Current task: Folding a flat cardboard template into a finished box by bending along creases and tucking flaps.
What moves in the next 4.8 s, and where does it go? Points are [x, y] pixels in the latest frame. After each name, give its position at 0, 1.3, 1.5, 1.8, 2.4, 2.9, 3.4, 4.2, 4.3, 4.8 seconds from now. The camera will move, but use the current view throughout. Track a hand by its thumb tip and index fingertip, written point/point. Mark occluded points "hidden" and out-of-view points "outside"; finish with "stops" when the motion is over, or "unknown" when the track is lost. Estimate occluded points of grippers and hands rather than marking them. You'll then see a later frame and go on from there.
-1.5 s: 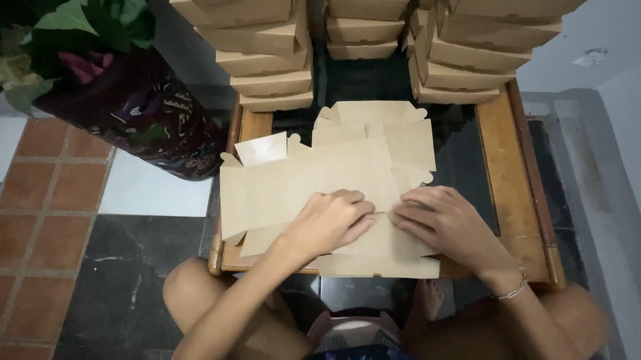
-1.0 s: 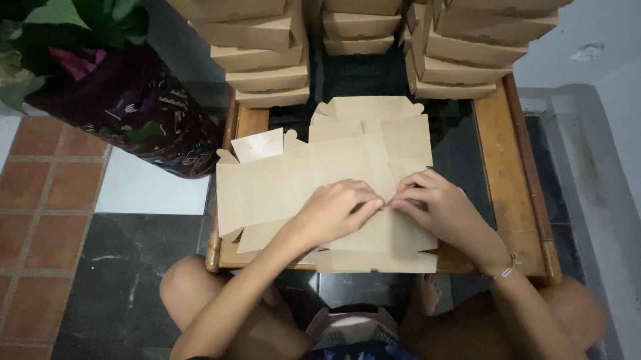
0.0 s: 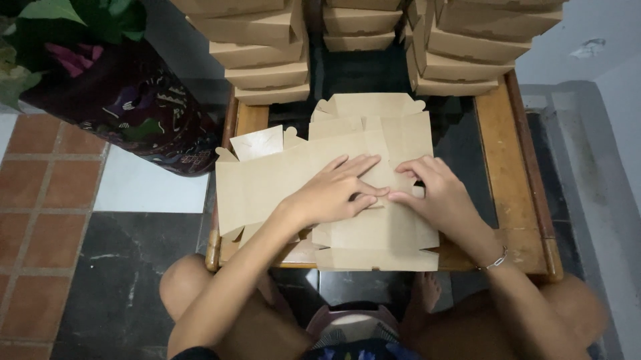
brown cardboard box template: [309, 183] [307, 184] [306, 183] [306, 183] [307, 184] [304, 179] [331, 175] [356, 166] [361, 164] [366, 159]
left hand: [374, 201]/[386, 196] [366, 209]/[384, 194] [365, 209]/[384, 194] [365, 209]/[385, 193] [365, 209]/[385, 192] [282, 146]/[283, 122] [268, 161]/[257, 135] [293, 182]/[291, 173] [314, 202]/[294, 169] [409, 245]/[394, 214]
right hand: [391, 199]/[398, 172] [370, 207]/[385, 136] [390, 202]/[406, 137] [396, 200]/[402, 136] [392, 205]/[383, 129] [396, 197]/[393, 198] [438, 158]/[438, 141] [419, 186]/[411, 162] [433, 185]/[428, 170] [430, 200]/[421, 199]

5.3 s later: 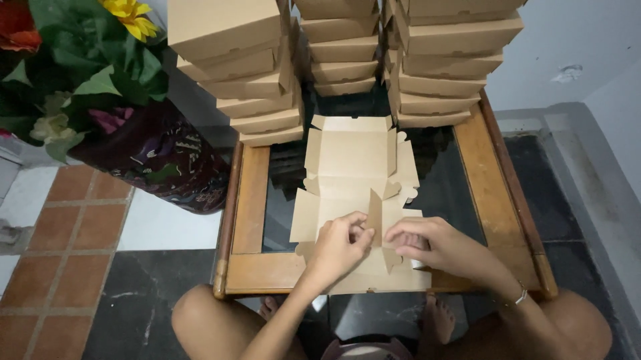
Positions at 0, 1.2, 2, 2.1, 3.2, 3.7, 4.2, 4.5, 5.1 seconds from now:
brown cardboard box template: [351, 190] [363, 178] [325, 167] [325, 168] [327, 175] [318, 172] stops
left hand: [373, 234]/[372, 230] [393, 233]/[392, 211] [366, 191]/[366, 189] [366, 193]/[363, 201] [368, 199]/[363, 203] [348, 185]/[356, 172] [349, 193]/[362, 191] [339, 192]/[358, 183] [349, 195]/[364, 189]
right hand: [397, 254]/[386, 245] [432, 251]/[412, 238] [379, 193]/[388, 191] [380, 191]/[389, 192] [383, 186]/[395, 189] [377, 182]/[375, 168] [368, 195]/[359, 178] [371, 223]/[375, 178] [376, 221]/[373, 185]

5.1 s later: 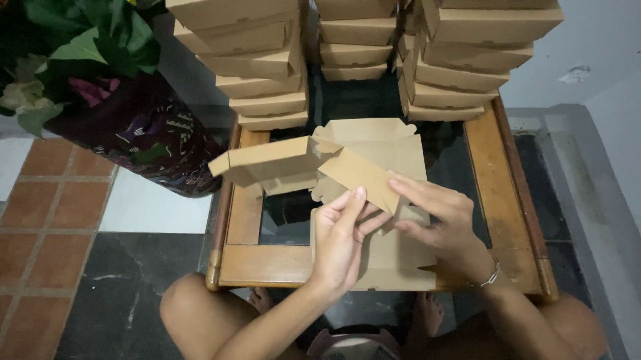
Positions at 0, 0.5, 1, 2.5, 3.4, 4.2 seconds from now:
brown cardboard box template: [325, 168] [327, 170] [330, 166] [352, 171] [386, 190] [387, 188]
left hand: [362, 192]/[377, 185] [366, 201]/[378, 193] [374, 190]/[385, 178] [405, 221]/[406, 224] [397, 208]/[400, 201] [397, 212]/[401, 205]
right hand: [389, 221]/[389, 183] [387, 204]/[380, 188] [391, 204]/[383, 186] [409, 217]/[408, 210] [401, 193]/[398, 187] [399, 193]/[399, 187]

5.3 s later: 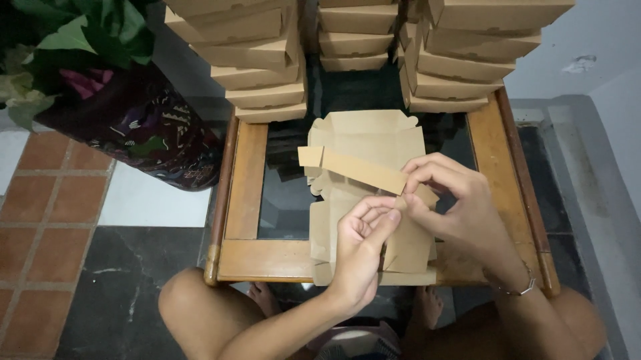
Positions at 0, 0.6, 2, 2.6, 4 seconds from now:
brown cardboard box template: [391, 192] [393, 197] [381, 195] [374, 193] [369, 198]
left hand: [398, 210]/[400, 207] [402, 212]/[401, 208] [391, 215]/[384, 197] [379, 211]/[372, 194] [356, 229]/[355, 227]
right hand: [405, 197]/[409, 203] [414, 202]/[417, 210] [400, 200]/[404, 209] [396, 198]/[387, 195] [360, 198]/[358, 185]

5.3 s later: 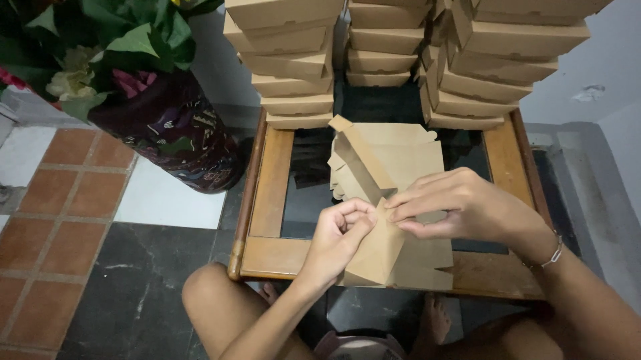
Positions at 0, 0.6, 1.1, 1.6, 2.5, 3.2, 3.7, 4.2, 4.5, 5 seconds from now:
brown cardboard box template: [376, 198] [388, 176] [385, 170] [394, 176] [386, 189] [394, 188] stops
left hand: [371, 220]/[375, 223] [397, 181]/[401, 192] [386, 182]/[389, 179] [413, 186]/[404, 162] [393, 180]/[390, 180] [408, 198]/[409, 192] [401, 196]/[407, 200] [420, 190]/[423, 195] [414, 205]/[417, 225] [415, 195]/[417, 220]
right hand: [400, 222]/[390, 224] [423, 199]/[412, 184] [419, 180]/[418, 161] [419, 173]/[414, 162] [408, 191]/[404, 177] [414, 185]/[413, 167] [418, 186]/[415, 174] [418, 177]/[414, 169] [416, 175]/[412, 169] [410, 183]/[408, 172]

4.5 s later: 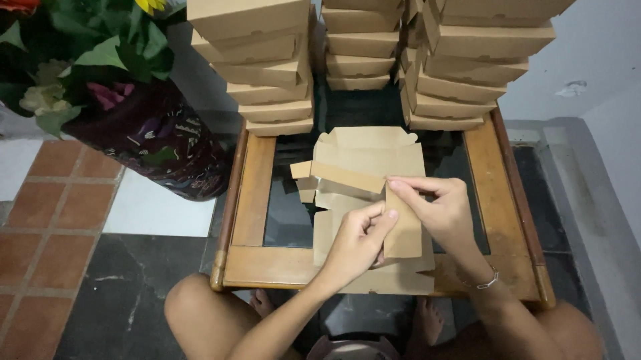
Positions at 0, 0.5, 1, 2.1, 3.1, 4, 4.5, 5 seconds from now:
brown cardboard box template: [379, 197] [376, 198] [373, 208] [361, 184] [342, 185] [344, 201] [371, 209] [369, 206]
left hand: [393, 214]/[396, 234] [392, 204]/[395, 229] [387, 210]/[393, 231] [298, 213]/[321, 198] [392, 231]/[386, 203] [375, 214]/[381, 215] [398, 220]/[412, 217] [389, 217]/[389, 208]
right hand: [393, 184]/[388, 178] [387, 192]/[385, 181] [398, 181]/[374, 181] [450, 169]/[417, 158] [390, 229]/[391, 229] [401, 200]/[399, 190] [392, 206]/[388, 180] [384, 205]/[385, 183]

